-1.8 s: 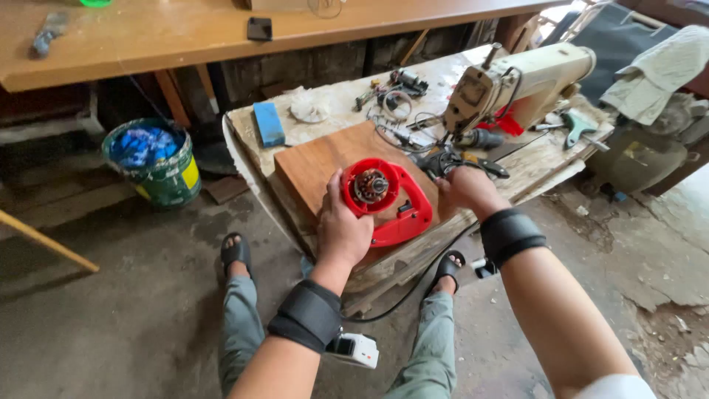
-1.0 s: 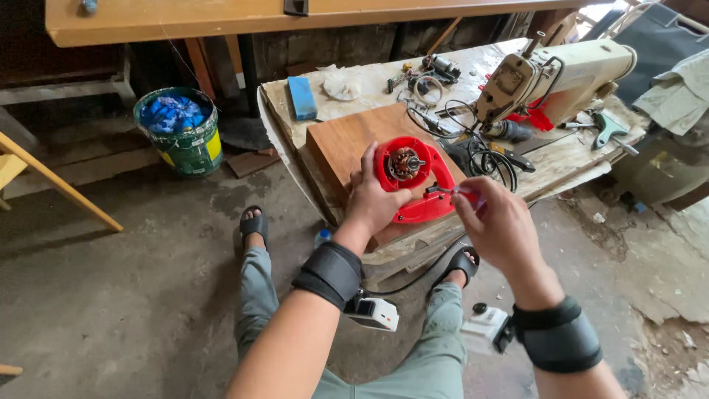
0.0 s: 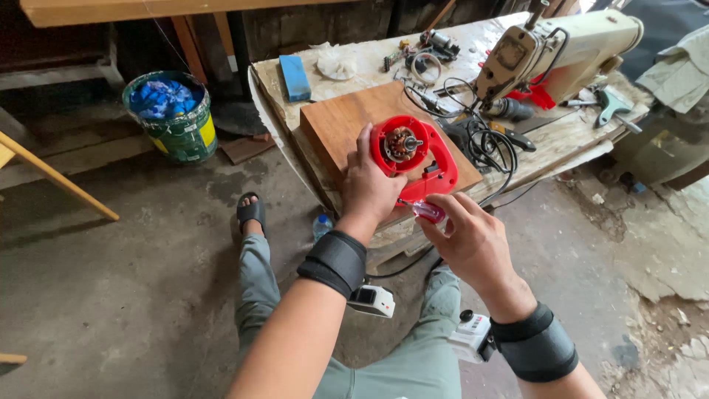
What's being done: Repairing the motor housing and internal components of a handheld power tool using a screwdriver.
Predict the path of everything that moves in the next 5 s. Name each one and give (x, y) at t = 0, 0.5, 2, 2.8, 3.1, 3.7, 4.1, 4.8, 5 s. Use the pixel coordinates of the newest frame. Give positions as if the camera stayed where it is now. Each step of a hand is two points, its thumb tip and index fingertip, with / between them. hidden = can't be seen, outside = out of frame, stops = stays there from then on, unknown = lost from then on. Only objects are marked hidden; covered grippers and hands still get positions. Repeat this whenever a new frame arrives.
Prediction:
screwdriver with translucent pink handle: (428, 212) (423, 215) (432, 204) (420, 211) (414, 211) (432, 201) (413, 211) (435, 207) (430, 207)
left hand: (404, 174)/(366, 122) (409, 176)/(369, 124) (405, 173)/(368, 125) (409, 173)/(370, 124) (408, 173)/(371, 123) (408, 173)/(370, 123) (408, 172)/(370, 122) (417, 159)/(368, 126) (417, 159)/(366, 128)
right hand: (420, 221)/(427, 199) (421, 221)/(417, 201) (430, 216)/(427, 192) (426, 220)/(415, 200) (423, 222)/(409, 205) (427, 213)/(433, 191) (418, 222)/(406, 205) (432, 217)/(439, 197) (425, 215)/(432, 197)

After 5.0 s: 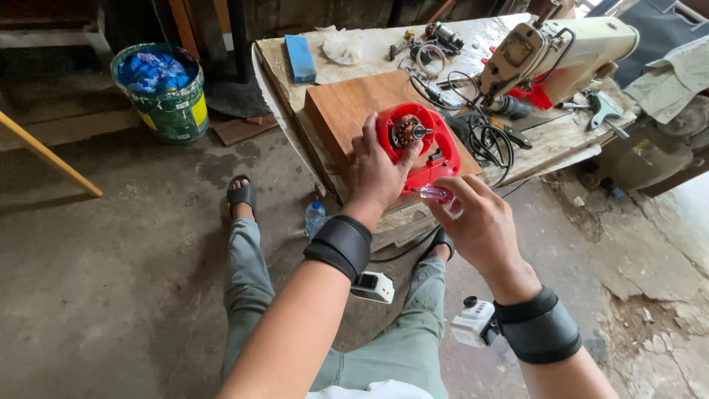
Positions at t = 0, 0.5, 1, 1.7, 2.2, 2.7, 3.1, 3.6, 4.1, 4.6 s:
screwdriver with translucent pink handle: (433, 193) (421, 199) (433, 191) (417, 195) (436, 186) (419, 197) (435, 185) (420, 194) (417, 196) (438, 187)
right hand: (427, 200)/(436, 183) (416, 201)/(417, 186) (426, 199)/(432, 179) (416, 202)/(417, 189) (432, 194)/(439, 174) (414, 203)/(414, 186) (430, 194)/(439, 172) (423, 202)/(420, 182) (421, 203)/(415, 187) (430, 195)/(439, 176)

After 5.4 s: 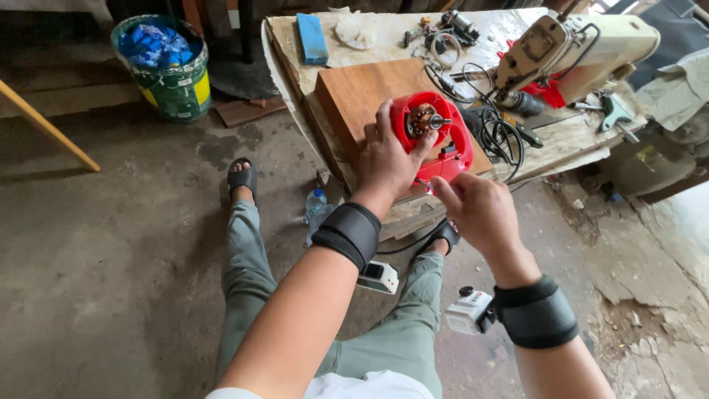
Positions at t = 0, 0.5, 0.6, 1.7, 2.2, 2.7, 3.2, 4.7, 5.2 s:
red power tool motor housing: (431, 135) (435, 150) (440, 153) (441, 164) stops
screwdriver with translucent pink handle: (432, 186) (465, 189) (469, 191) (435, 225) (431, 223) (438, 225) (432, 227) (422, 227) (428, 223)
left hand: (434, 134)/(386, 98) (436, 151)/(383, 114) (444, 161)/(401, 120) (445, 169)/(414, 132) (448, 170)/(413, 130) (447, 171)/(411, 132) (447, 170)/(411, 135) (443, 173)/(412, 132) (444, 174)/(413, 133)
right hand: (436, 185)/(451, 194) (460, 194)/(475, 189) (459, 198)/(477, 181) (432, 231)/(441, 210) (424, 228)/(432, 208) (428, 227)/(437, 214) (421, 228)/(432, 208) (410, 225)/(420, 211) (417, 220)/(425, 207)

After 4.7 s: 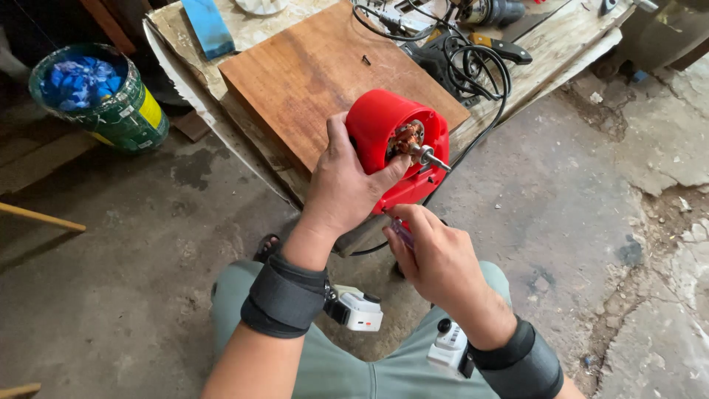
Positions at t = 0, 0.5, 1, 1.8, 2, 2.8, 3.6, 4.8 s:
screwdriver with translucent pink handle: (402, 232) (406, 228) (400, 233) (395, 232) (402, 230) (395, 227) (386, 219) (402, 222)

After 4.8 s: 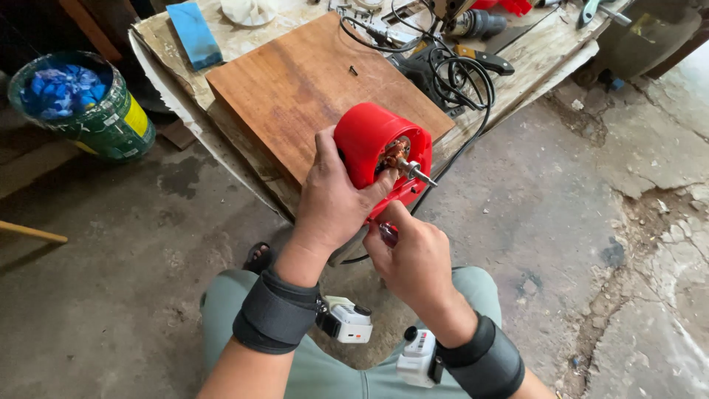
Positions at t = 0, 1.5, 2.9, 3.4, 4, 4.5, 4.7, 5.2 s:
red power tool motor housing: (384, 156) (382, 154) (384, 153) (386, 157) (384, 149) (382, 165) (361, 153) (378, 173)
screwdriver with translucent pink handle: (387, 233) (377, 235) (386, 232) (384, 234) (387, 233) (392, 234) (420, 224) (422, 209)
left hand: (397, 171)/(345, 129) (395, 174)/(340, 128) (396, 177)/(344, 127) (400, 175)/(346, 128) (400, 173)/(347, 125) (387, 161)/(344, 135) (328, 128)/(328, 132) (319, 170)/(327, 142)
right hand: (371, 231)/(378, 219) (363, 231)/(376, 226) (368, 221)/(374, 220) (368, 229)/(373, 220) (370, 220)/(372, 219) (376, 230)/(385, 227) (412, 232)/(416, 220) (389, 202)/(394, 193)

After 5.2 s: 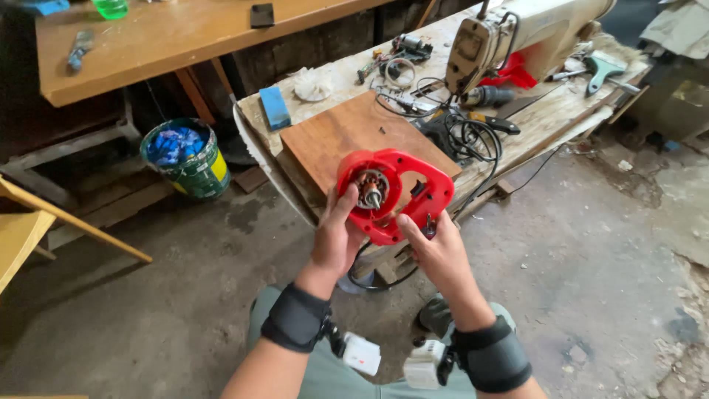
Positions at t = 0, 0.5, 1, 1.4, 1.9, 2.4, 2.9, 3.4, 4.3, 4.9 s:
red power tool motor housing: (393, 196) (366, 180) (354, 168) (360, 161) (389, 171) (385, 163) (378, 164) (379, 163) (367, 146) (371, 163)
screwdriver with translucent pink handle: (429, 227) (440, 165) (396, 125) (413, 133) (425, 205) (418, 182) (420, 173) (420, 169) (493, 181) (440, 222)
left hand: (348, 189)/(357, 173) (351, 186)/(339, 181) (336, 176)/(332, 177) (354, 168)/(334, 167) (381, 175)/(362, 144) (374, 188)/(364, 151) (367, 217)/(332, 176) (371, 243)/(351, 207) (357, 232)/(347, 227) (378, 129)/(361, 107)
right hand: (401, 219)/(408, 215) (410, 169)/(415, 151) (389, 131)/(397, 125) (406, 135)/(412, 132) (408, 203)/(405, 195) (402, 182)/(404, 175) (403, 172)/(403, 171) (405, 169)/(403, 167) (469, 177)/(469, 173) (418, 222)/(416, 216)

